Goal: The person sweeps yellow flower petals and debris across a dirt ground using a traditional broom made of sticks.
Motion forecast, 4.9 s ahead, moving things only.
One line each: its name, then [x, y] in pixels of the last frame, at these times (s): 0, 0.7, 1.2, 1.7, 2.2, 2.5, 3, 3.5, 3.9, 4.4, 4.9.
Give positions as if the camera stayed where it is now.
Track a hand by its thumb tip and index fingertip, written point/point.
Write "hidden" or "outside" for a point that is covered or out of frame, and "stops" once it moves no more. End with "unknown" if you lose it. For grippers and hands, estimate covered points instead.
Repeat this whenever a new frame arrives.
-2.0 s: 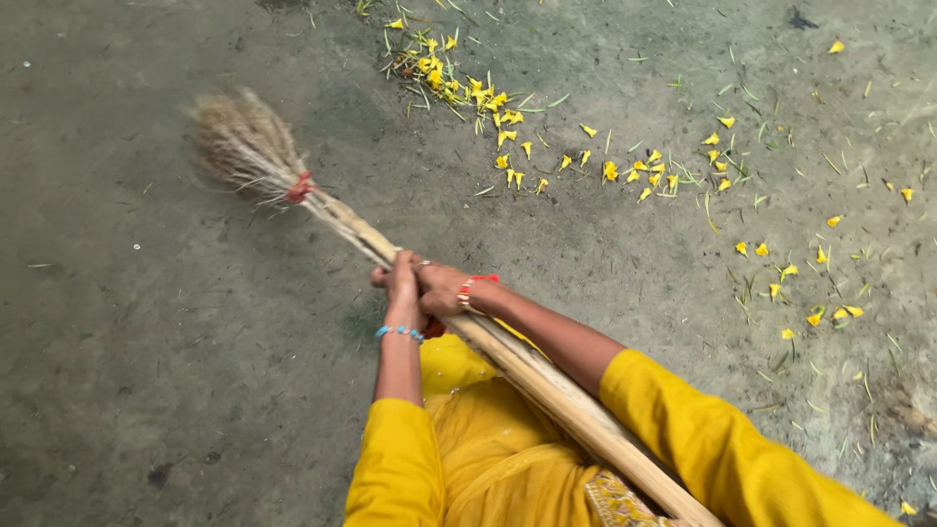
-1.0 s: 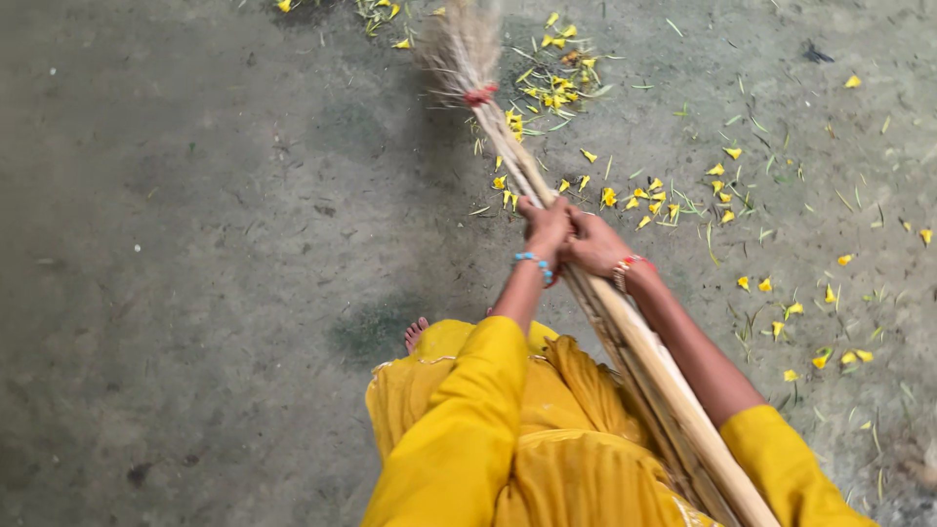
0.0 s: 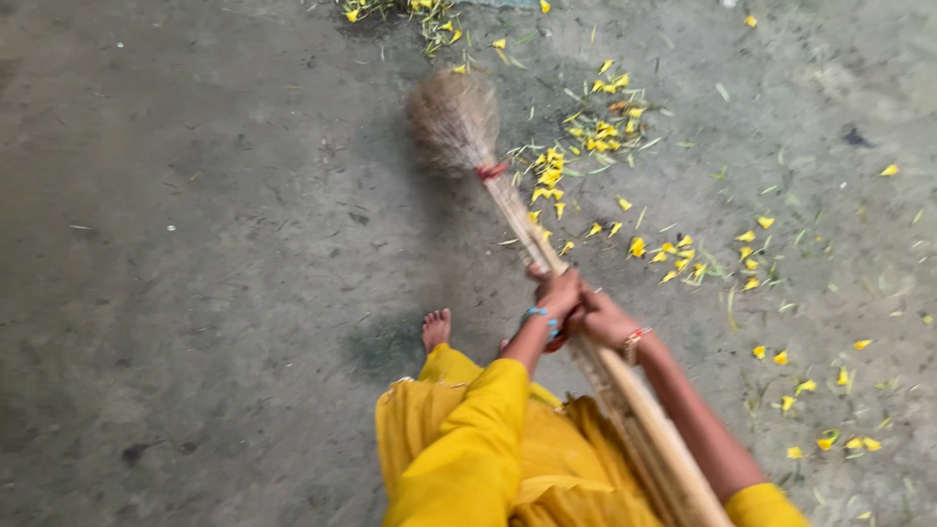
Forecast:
stick broom: [539, 250] [356, 182] [426, 208] [491, 181] [304, 132] [363, 167] [562, 168] [432, 187] [452, 195] [569, 147] [429, 179]
left hand: [571, 269]/[532, 268] [388, 195]/[370, 201] [463, 233]/[444, 238] [527, 210]/[484, 196] [350, 153]/[340, 160] [399, 195]/[357, 191] [598, 199]/[544, 185] [468, 204]/[455, 214] [494, 236]/[471, 224] [608, 180]/[555, 161] [471, 196]/[423, 196]
right hand: [567, 319]/[558, 295] [393, 246]/[388, 214] [449, 264]/[445, 245] [508, 248]/[506, 219] [322, 197]/[326, 165] [386, 229]/[384, 208] [597, 242]/[587, 220] [467, 247]/[460, 223] [496, 255]/[487, 238] [602, 221]/[597, 185] [473, 241]/[461, 211]

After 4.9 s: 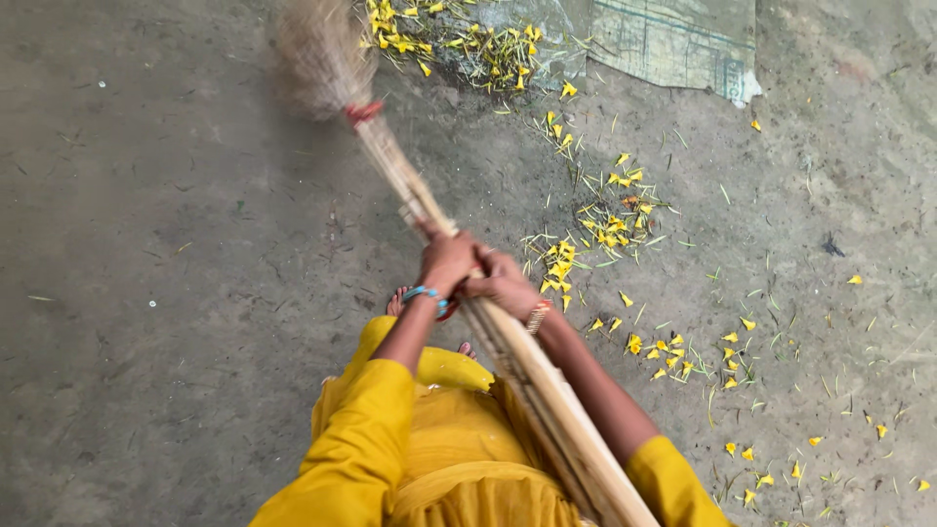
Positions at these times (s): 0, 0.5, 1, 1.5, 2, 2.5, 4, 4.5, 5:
stick broom: [427, 214] [512, 229] [518, 212] [494, 246] [529, 226] [347, 268] [468, 219] [461, 200] [307, 233]
left hand: [468, 235]/[419, 224] [547, 281]/[540, 277] [553, 249]/[505, 226] [532, 283]/[491, 257] [565, 260]/[514, 235] [393, 280]/[356, 283] [501, 276]/[498, 265] [495, 230]/[455, 217] [355, 248]/[332, 259]
right hand: [466, 289]/[456, 252] [538, 310]/[534, 286] [539, 299]/[538, 263] [524, 323]/[517, 299] [551, 311]/[549, 270] [390, 328]/[378, 290] [490, 296]/[498, 262] [482, 284]/[491, 243] [351, 296]/[352, 257]

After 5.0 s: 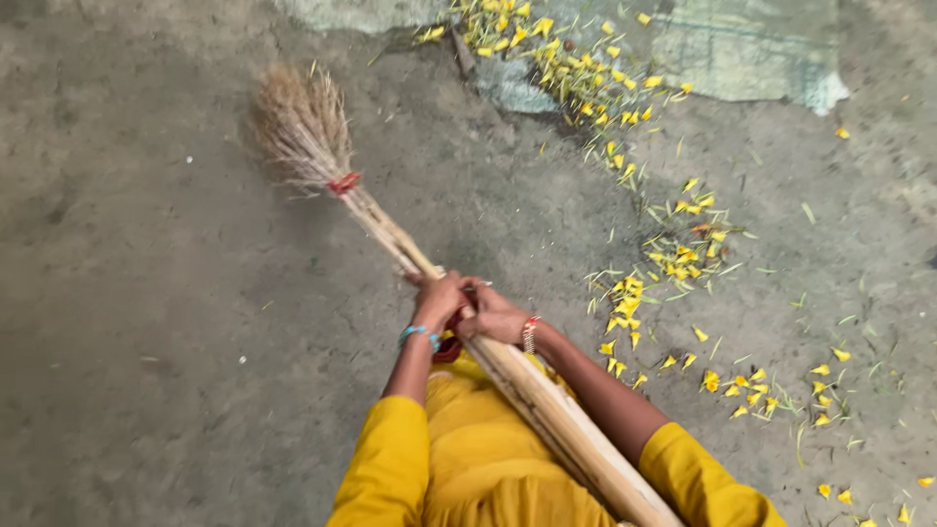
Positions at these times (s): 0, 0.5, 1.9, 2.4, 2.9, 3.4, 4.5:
stick broom: [413, 261] [572, 161] [534, 157] [503, 211] [603, 166] [558, 194] [593, 181]
left hand: [458, 273]/[432, 282] [605, 195]/[565, 187] [560, 179]/[550, 187] [540, 245]/[529, 247] [627, 201]/[582, 183] [588, 223]/[536, 206] [619, 212]/[569, 194]
right hand: [465, 329]/[459, 285] [604, 253]/[605, 212] [551, 242]/[561, 188] [534, 293]/[535, 246] [618, 269]/[633, 215] [582, 288]/[589, 235] [606, 280]/[617, 227]

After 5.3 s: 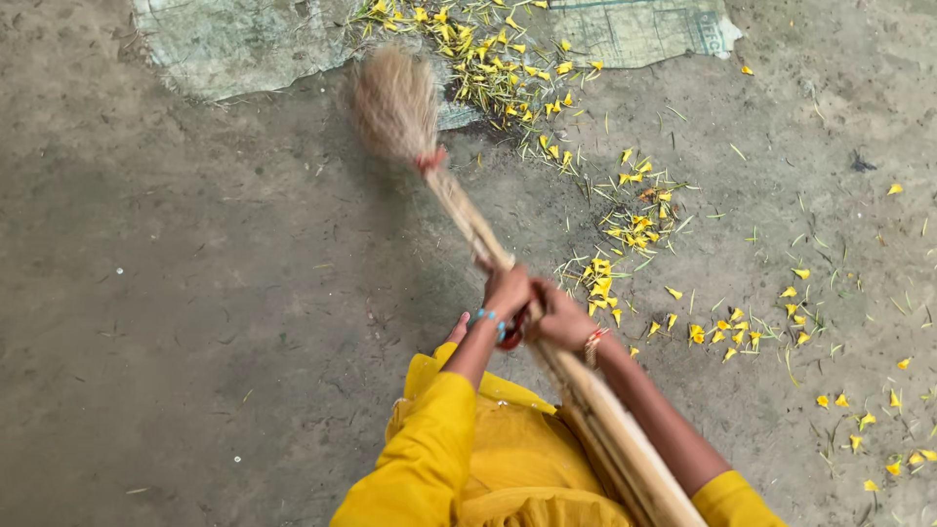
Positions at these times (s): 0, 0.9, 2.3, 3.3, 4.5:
stick broom: [489, 250] [557, 227] [569, 267] [604, 235] [469, 215]
left hand: [529, 263]/[512, 270] [595, 267]/[576, 265] [602, 322]/[587, 303] [630, 263]/[577, 246] [492, 237]/[480, 249]
right hand: [530, 331]/[528, 280] [586, 321]/[590, 279] [601, 364]/[606, 321] [627, 327]/[631, 280] [492, 298]/[498, 251]

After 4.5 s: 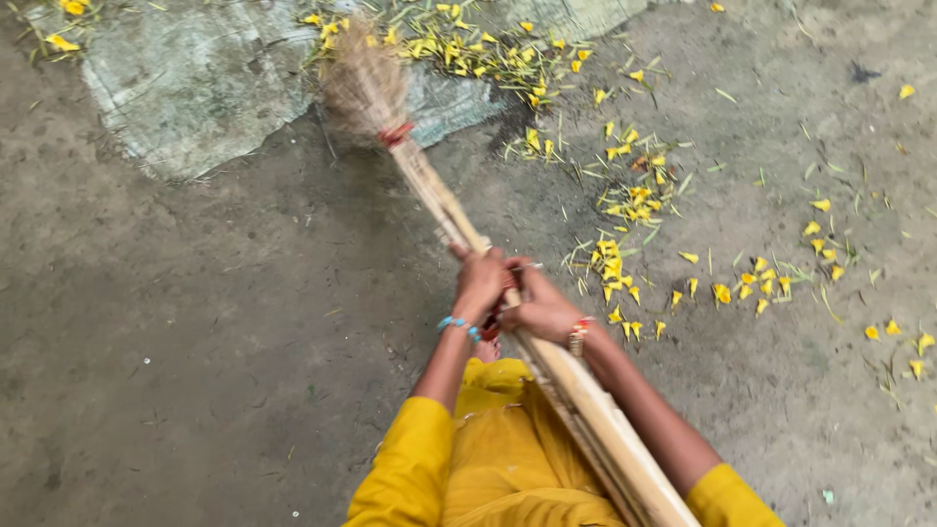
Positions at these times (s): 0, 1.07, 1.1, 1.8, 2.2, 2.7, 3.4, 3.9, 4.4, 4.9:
stick broom: [464, 236] [502, 238] [509, 233] [446, 212] [412, 233] [570, 201] [412, 206] [498, 210] [558, 194] [450, 251]
left hand: [492, 252]/[483, 263] [556, 266]/[520, 253] [561, 262]/[520, 249] [481, 225]/[454, 233] [459, 245]/[412, 258] [611, 231]/[551, 216] [449, 218]/[433, 228] [534, 238]/[489, 232] [596, 223]/[540, 212] [488, 264]/[457, 272]
right hand: [502, 319]/[500, 268] [550, 327]/[551, 279] [556, 323]/[558, 275] [491, 286]/[485, 241] [465, 298]/[460, 257] [605, 285]/[610, 244] [458, 275]/[450, 231] [541, 284]/[537, 247] [597, 283]/[597, 235] [502, 316]/[493, 276]

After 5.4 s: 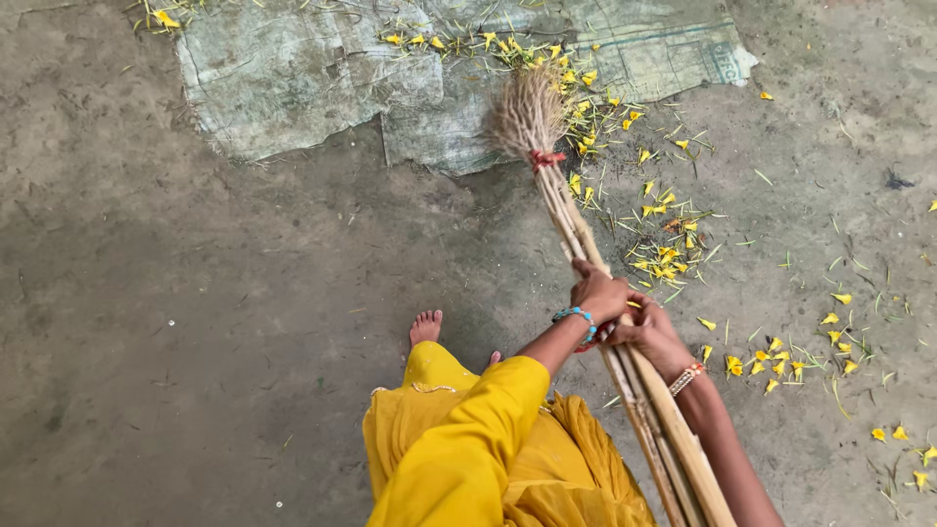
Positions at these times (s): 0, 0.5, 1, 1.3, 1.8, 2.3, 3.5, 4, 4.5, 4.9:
stick broom: [583, 249] [486, 207] [347, 192] [434, 213] [598, 215] [517, 186] [595, 200] [466, 163] [480, 196] [590, 206]
left hand: [618, 284]/[565, 265] [516, 223]/[472, 217] [372, 203]/[367, 203] [461, 223]/[434, 229] [627, 246]/[582, 226] [548, 205]/[499, 195] [628, 227]/[587, 214] [495, 183]/[458, 181] [502, 215]/[466, 210] [613, 230]/[573, 218]
right hand: [611, 340]/[614, 296] [521, 285]/[521, 238] [382, 268]/[372, 210] [465, 274]/[465, 234] [617, 302]/[620, 258] [547, 263]/[547, 215] [618, 281]/[618, 236] [503, 233]/[497, 175] [513, 261]/[506, 214] [613, 281]/[613, 239]

